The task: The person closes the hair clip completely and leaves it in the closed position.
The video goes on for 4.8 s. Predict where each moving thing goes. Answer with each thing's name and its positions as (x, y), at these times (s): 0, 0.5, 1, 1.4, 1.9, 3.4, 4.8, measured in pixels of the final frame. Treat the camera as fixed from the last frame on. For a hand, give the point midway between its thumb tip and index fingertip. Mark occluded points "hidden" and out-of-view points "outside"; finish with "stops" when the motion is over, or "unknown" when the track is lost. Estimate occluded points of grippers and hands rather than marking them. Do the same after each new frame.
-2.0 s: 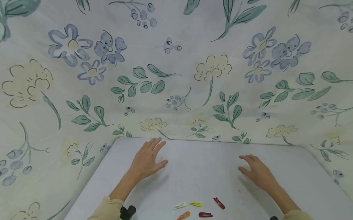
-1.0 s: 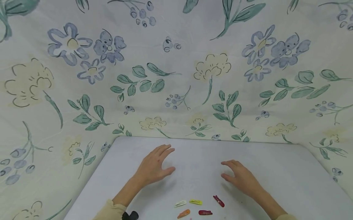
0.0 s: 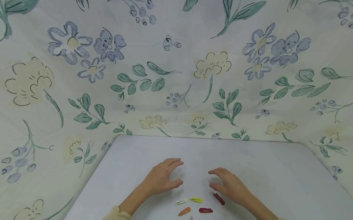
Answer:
yellow snap hair clip: (196, 200) (196, 200) (196, 200) (196, 200) (196, 200) (197, 198) (198, 187)
left hand: (174, 171) (178, 178) (182, 185) (185, 190) (187, 194) (186, 196) (187, 184)
right hand: (199, 178) (195, 185) (193, 190) (193, 195) (192, 198) (191, 199) (192, 188)

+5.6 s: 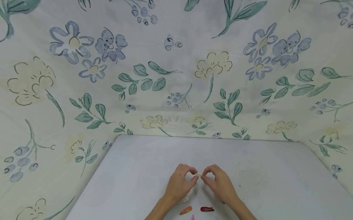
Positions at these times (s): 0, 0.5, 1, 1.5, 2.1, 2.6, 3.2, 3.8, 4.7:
yellow snap hair clip: (199, 175) (199, 169) (199, 164) (199, 164) (199, 164) (199, 164) (198, 165) (198, 165) (193, 164)
left hand: (188, 173) (188, 167) (188, 162) (188, 162) (188, 163) (188, 164) (187, 164) (187, 165) (182, 163)
right hand: (193, 174) (194, 168) (194, 163) (193, 163) (193, 163) (193, 164) (192, 164) (192, 163) (187, 163)

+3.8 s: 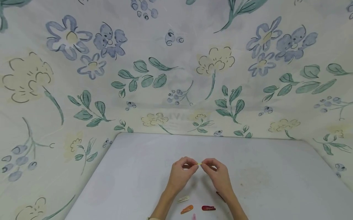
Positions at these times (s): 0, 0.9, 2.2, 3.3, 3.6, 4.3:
yellow snap hair clip: (199, 164) (194, 162) (189, 164) stops
left hand: (188, 164) (183, 161) (177, 165) (176, 164) (178, 164) (188, 166)
right hand: (193, 162) (188, 161) (182, 165) (184, 163) (188, 161) (207, 161)

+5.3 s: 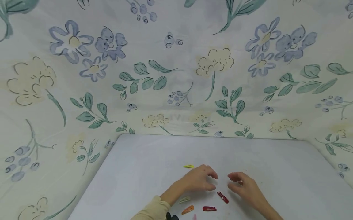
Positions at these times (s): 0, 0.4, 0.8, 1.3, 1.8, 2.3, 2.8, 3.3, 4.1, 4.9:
dark red snap hair clip: (223, 197) (223, 197) (222, 196) (222, 196) (221, 195) (221, 186) (217, 174) (211, 167) (205, 161) (205, 162)
left hand: (206, 182) (209, 187) (210, 191) (209, 192) (208, 192) (208, 184) (205, 173) (200, 167) (194, 161) (193, 162)
right hand: (218, 179) (217, 190) (214, 197) (214, 198) (215, 197) (214, 186) (210, 173) (204, 167) (198, 161) (198, 162)

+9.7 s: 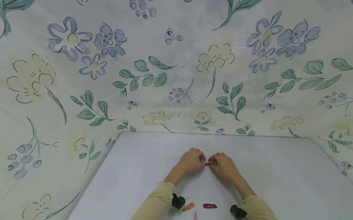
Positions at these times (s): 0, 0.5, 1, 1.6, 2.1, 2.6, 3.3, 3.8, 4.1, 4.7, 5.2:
dark red snap hair clip: (210, 206) (210, 206) (210, 206) (210, 206) (210, 206) (210, 206) (209, 206) (209, 205) (209, 205) (208, 201) (206, 192)
left hand: (195, 161) (192, 162) (190, 164) (187, 175) (188, 187) (194, 200) (197, 205) (196, 205) (196, 203) (195, 201) (191, 194)
right hand: (200, 163) (202, 162) (205, 166) (203, 179) (202, 188) (202, 201) (201, 207) (201, 205) (201, 206) (202, 201) (199, 192)

